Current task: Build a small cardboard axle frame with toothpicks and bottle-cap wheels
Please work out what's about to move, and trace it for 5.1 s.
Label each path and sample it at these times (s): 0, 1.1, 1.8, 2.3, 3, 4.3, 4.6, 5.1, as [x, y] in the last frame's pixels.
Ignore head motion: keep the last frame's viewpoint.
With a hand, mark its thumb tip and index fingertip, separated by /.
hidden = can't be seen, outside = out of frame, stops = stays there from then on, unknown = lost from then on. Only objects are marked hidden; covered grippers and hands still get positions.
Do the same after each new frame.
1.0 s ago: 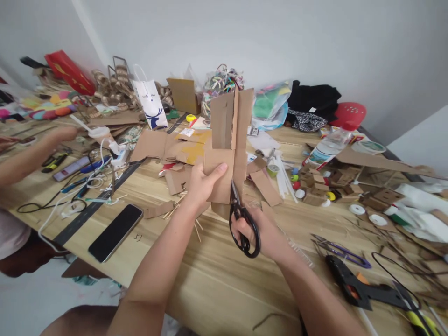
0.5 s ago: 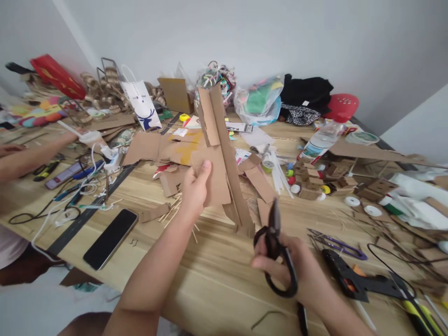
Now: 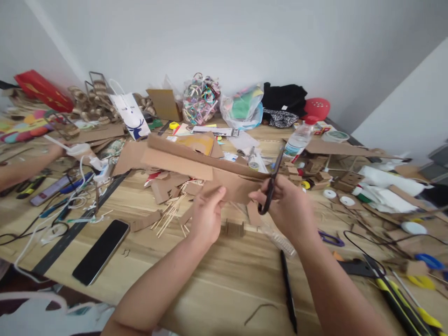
black scissors: [272, 183] [231, 140] [198, 145] [217, 171] [237, 196] [238, 190] [222, 179] [222, 181]
long folded cardboard sheet with hole: [206, 170] [236, 177] [214, 175] [193, 175] [204, 169] [202, 171] [190, 167] [192, 170]
left hand: [228, 183]/[222, 183] [230, 175]/[231, 168] [221, 164]/[213, 159] [186, 149]/[177, 152] [204, 153]/[194, 153] [199, 153]/[189, 153] [183, 148]/[175, 151] [185, 149]/[177, 152]
right hand: [247, 186]/[263, 194] [244, 145]/[249, 148] [211, 144]/[216, 144] unknown

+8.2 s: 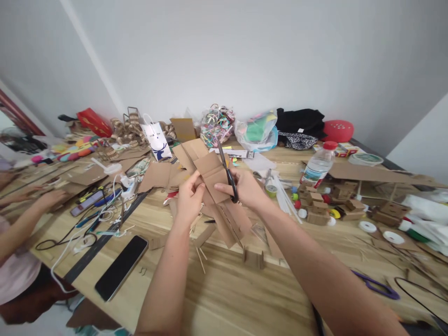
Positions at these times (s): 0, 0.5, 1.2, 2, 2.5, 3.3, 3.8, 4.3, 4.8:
black scissors: hidden [225, 170] [227, 173] [225, 178] [225, 181] [233, 182] [231, 186] [246, 186] [284, 200]
long folded cardboard sheet with hole: [212, 191] [204, 188] [206, 195] [203, 197] [202, 197] [208, 201] [207, 201] [203, 198] [199, 196]
small rectangular cardboard piece: hidden hidden hidden hidden hidden hidden hidden [226, 189] [262, 201]

